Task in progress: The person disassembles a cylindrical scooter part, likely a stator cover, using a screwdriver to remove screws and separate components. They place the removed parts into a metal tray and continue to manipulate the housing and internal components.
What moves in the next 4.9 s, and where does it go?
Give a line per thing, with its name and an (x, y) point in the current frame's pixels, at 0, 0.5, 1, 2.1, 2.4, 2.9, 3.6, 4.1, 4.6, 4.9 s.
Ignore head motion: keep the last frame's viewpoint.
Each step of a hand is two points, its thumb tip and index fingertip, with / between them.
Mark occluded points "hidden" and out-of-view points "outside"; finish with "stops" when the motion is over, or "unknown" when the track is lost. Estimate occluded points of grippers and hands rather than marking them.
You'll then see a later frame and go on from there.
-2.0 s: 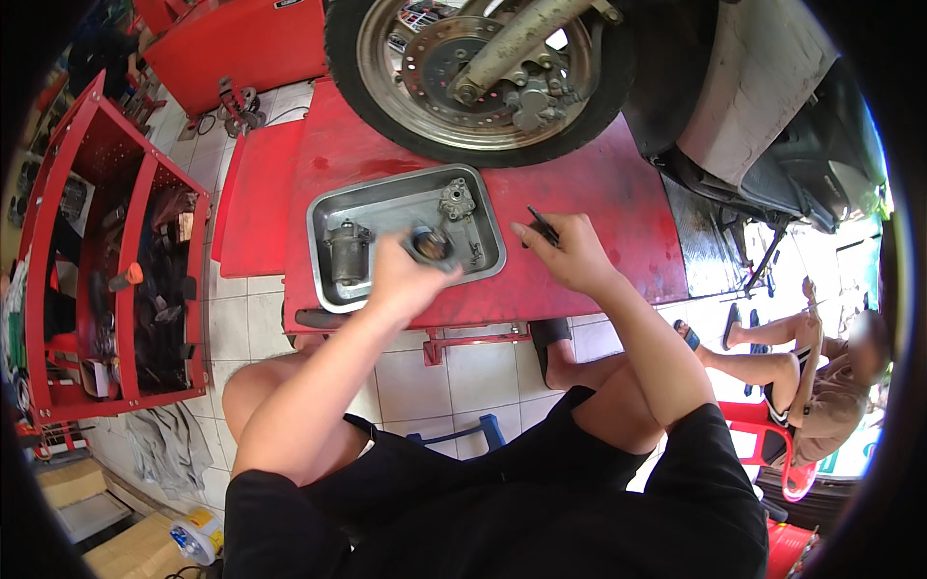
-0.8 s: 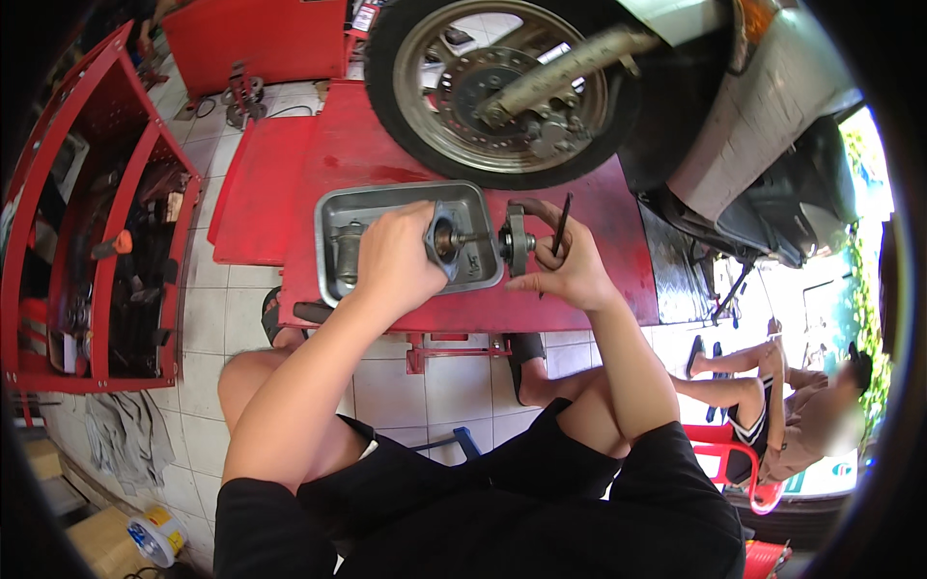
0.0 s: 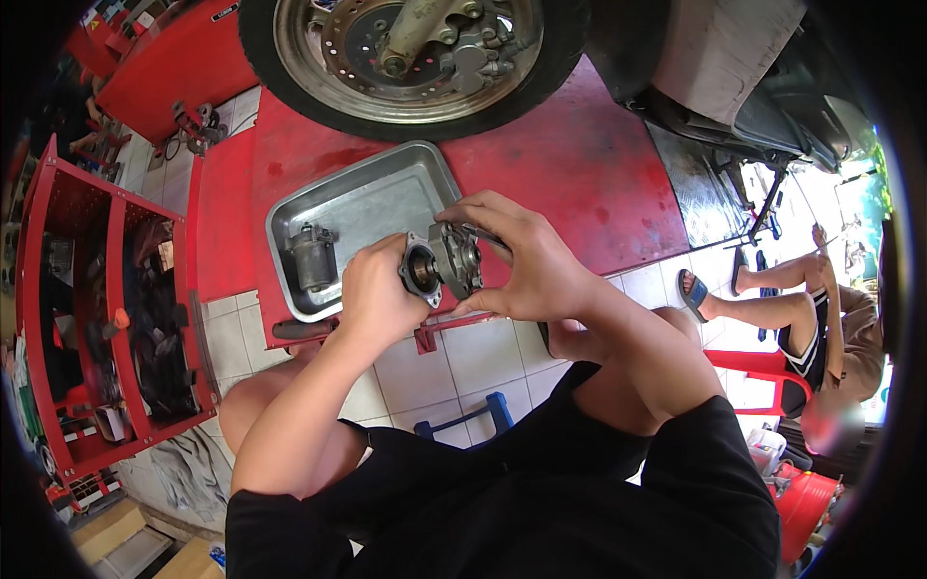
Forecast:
cylindrical metal motor housing: (417, 269) (422, 275) (426, 285) (431, 320) (430, 325) (430, 325) (430, 322) (416, 290) (343, 257) (353, 256)
metal end cover with shaft: (458, 261) (457, 269) (447, 285) (450, 310) (449, 312) (449, 312) (450, 309) (440, 282) (313, 213) (332, 220)
thin black screwdriver: (490, 239) (494, 248) (481, 270) (507, 302) (507, 303) (509, 301) (508, 303) (549, 238) (541, 234) (522, 232)
left hand: (417, 286)/(414, 267) (414, 294)/(409, 271) (450, 307)/(436, 273) (458, 356)/(460, 300) (456, 360)/(453, 302) (456, 354)/(462, 304) (459, 353)/(467, 310) (458, 315)/(446, 280) (367, 227)/(349, 209) (376, 234)/(354, 214)
right hand: (464, 314)/(446, 220) (464, 325)/(449, 225) (458, 332)/(437, 248) (505, 316)/(440, 328) (505, 314)/(445, 327) (508, 315)/(444, 328) (504, 312)/(443, 321) (530, 253)/(493, 218) (504, 257)/(508, 236) (486, 251)/(489, 243)

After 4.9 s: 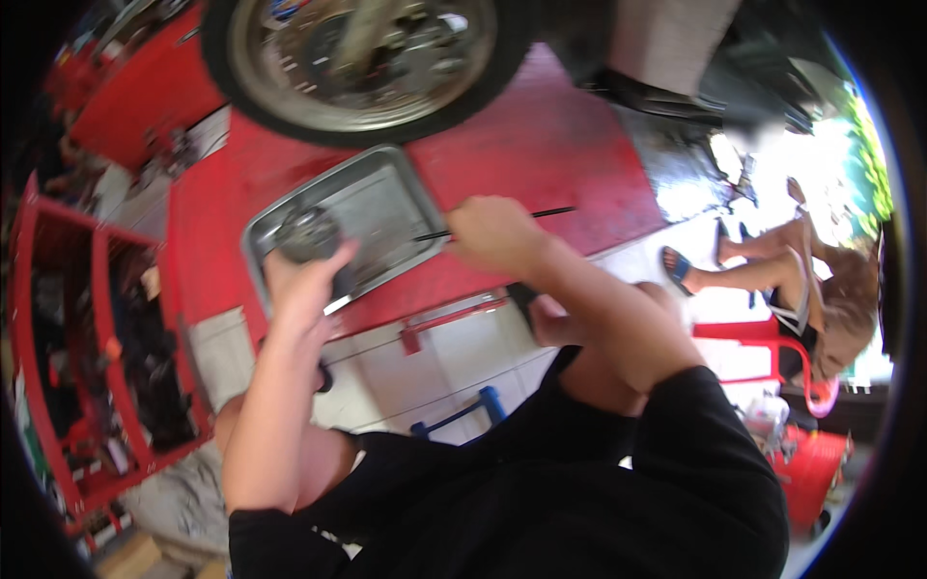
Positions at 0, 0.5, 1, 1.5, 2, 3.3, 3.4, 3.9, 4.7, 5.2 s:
cylindrical metal motor housing: (329, 266) (329, 274) (334, 274) (332, 277) (328, 264) (311, 271) (317, 269) (329, 262) (341, 268) (334, 271)
metal end cover with shaft: (306, 234) (305, 235) (311, 235) (306, 240) (298, 233) (298, 251) (299, 245) (313, 226) (328, 241) (306, 232)
thin black screwdriver: (492, 224) (475, 230) (481, 234) (485, 215) (492, 214) (432, 210) (437, 209) (427, 211) (393, 224) (418, 222)
left hand: (347, 242)/(326, 225) (347, 244)/(331, 228) (350, 244)/(337, 230) (338, 238)/(332, 235) (335, 227)/(328, 227) (321, 224)/(318, 230) (320, 228)/(318, 233) (338, 226)/(334, 225) (348, 233)/(342, 228) (344, 233)/(336, 225)
right hand: (459, 247)/(462, 239) (446, 264)/(446, 251) (442, 270)/(450, 252) (453, 245)/(456, 232) (455, 237)/(458, 226) (419, 234)/(421, 232) (409, 230)/(411, 225) (414, 245)/(413, 224) (418, 242)/(404, 219) (413, 237)/(416, 223)

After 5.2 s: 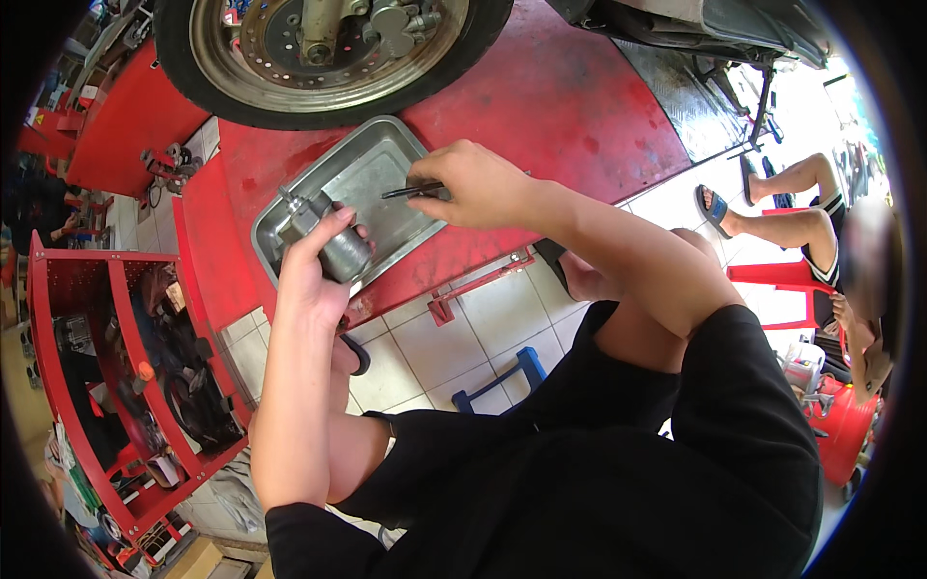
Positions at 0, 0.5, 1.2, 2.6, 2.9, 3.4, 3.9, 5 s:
cylindrical metal motor housing: (343, 253) (297, 323) (367, 234) (372, 237) (388, 259) (369, 248) (361, 262) (332, 258)
metal end cover with shaft: (307, 217) (269, 301) (334, 206) (333, 213) (356, 228) (335, 219) (339, 232) (305, 231)
thin black screwdriver: (427, 188) (541, 165) (432, 176) (478, 168) (483, 170) (490, 166) (479, 161) (787, 314)
left hand: (348, 212)/(339, 204) (293, 293)/(295, 286) (374, 196)/(364, 193) (297, 208)/(349, 187) (335, 215)/(368, 192) (324, 210)/(343, 185) (340, 209)/(353, 210) (299, 207)/(315, 207)
right hand: (424, 205)/(425, 189) (527, 183)/(531, 174) (428, 202)/(427, 183) (443, 187)/(438, 164) (450, 187)/(445, 163) (457, 184)/(449, 161) (446, 180)/(441, 165) (782, 303)/(777, 301)

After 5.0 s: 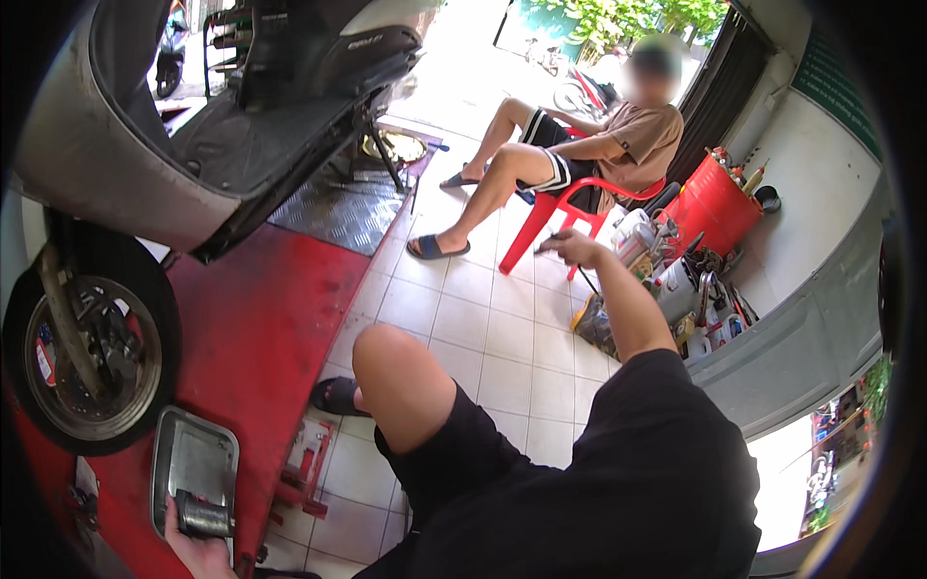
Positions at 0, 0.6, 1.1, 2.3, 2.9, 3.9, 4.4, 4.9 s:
thin black screwdriver: (556, 248) (557, 351) (558, 334) (525, 334) (523, 338) (513, 342) (486, 345) (482, 340)
right hand: (543, 248)/(540, 250) (546, 367)/(555, 369) (544, 349)/(553, 350) (514, 356)/(518, 349) (513, 360)/(520, 348) (512, 371)/(517, 363) (489, 366)/(493, 355) (481, 362)/(485, 352)

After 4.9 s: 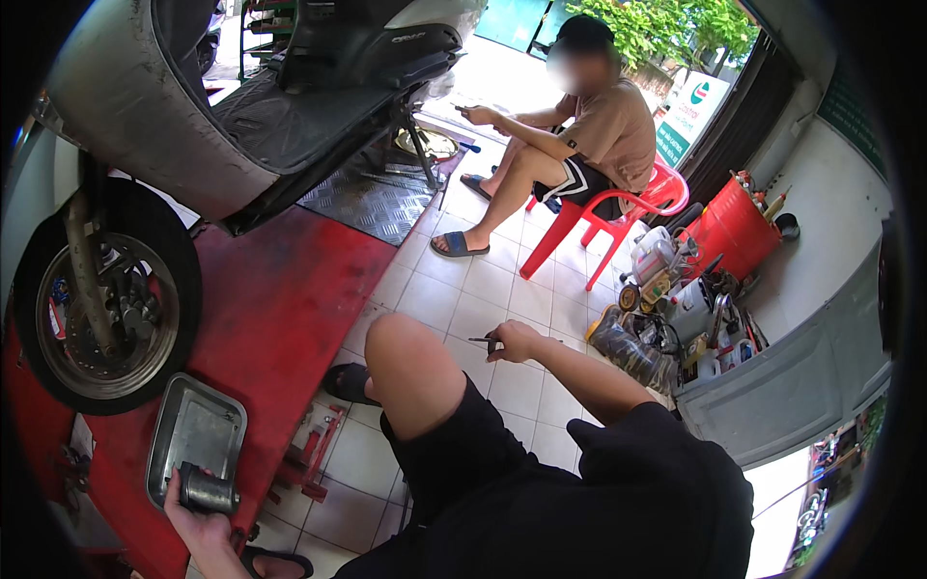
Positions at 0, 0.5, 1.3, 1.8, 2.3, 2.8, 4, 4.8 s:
cylindrical metal motor housing: (210, 494) (214, 488) (215, 486) (221, 487) (225, 486) (227, 494) (225, 471) (229, 470)
metal end cover with shaft: (184, 485) (187, 478) (190, 476) (195, 478) (201, 476) (202, 482) (199, 461) (201, 457)
thin black screwdriver: (494, 340) (445, 250) (226, 410) (213, 398) (221, 390) (220, 404) (219, 397) (224, 421)
left hand: (171, 466)/(182, 464) (174, 460)/(184, 458) (179, 458)/(187, 457) (181, 457)/(188, 453) (189, 459)/(198, 459) (188, 466)/(199, 467) (176, 452)/(200, 443) (186, 452)/(192, 438)
right hand: (492, 361)/(496, 352) (426, 254)/(439, 244) (219, 413)/(213, 402) (208, 416)/(193, 401) (225, 410)/(215, 395) (236, 431)/(233, 419) (212, 440)/(213, 433) (215, 446)/(208, 435)

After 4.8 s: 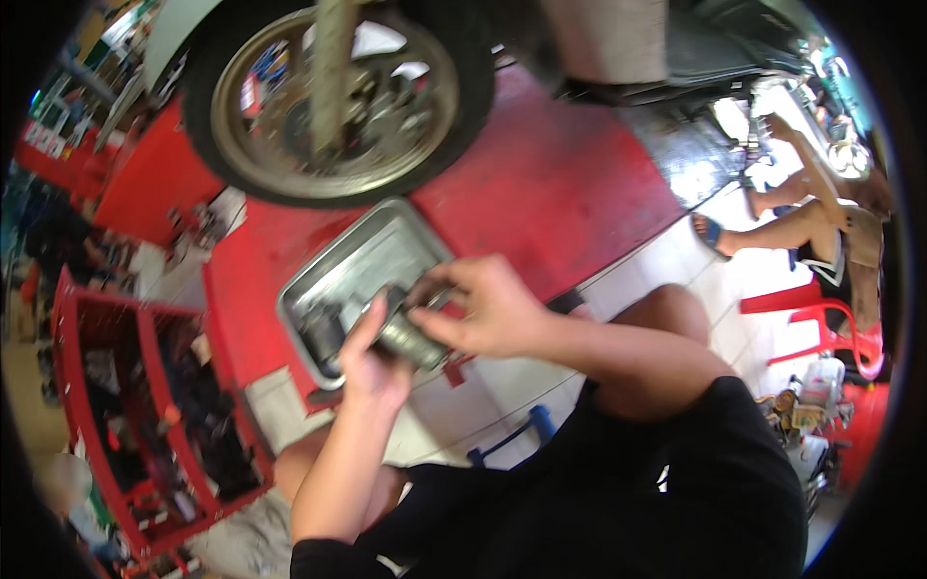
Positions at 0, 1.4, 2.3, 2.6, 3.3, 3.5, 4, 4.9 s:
cylindrical metal motor housing: (414, 340) (412, 342) (442, 336) (434, 338) (435, 340) (434, 340) (438, 342) (398, 328)
metal end cover with shaft: (388, 311) (389, 317) (412, 312) (400, 312) (401, 311) (399, 310) (402, 311) (363, 307)
thin black screwdriver: (452, 294) (440, 298) (463, 291) (467, 294) (470, 311) (473, 314) (475, 312) (486, 228)
left hand: (375, 300)/(388, 283) (373, 300)/(407, 286) (403, 299)/(421, 289) (394, 297)/(409, 286) (401, 306)/(407, 281) (398, 308)/(406, 278) (398, 310)/(405, 277) (345, 296)/(366, 269)
right hand: (422, 316)/(419, 298) (423, 312)/(434, 301) (430, 306)/(440, 298) (423, 309)/(440, 296) (435, 309)/(441, 299) (433, 313)/(438, 298) (433, 313)/(440, 298) (471, 233)/(472, 236)

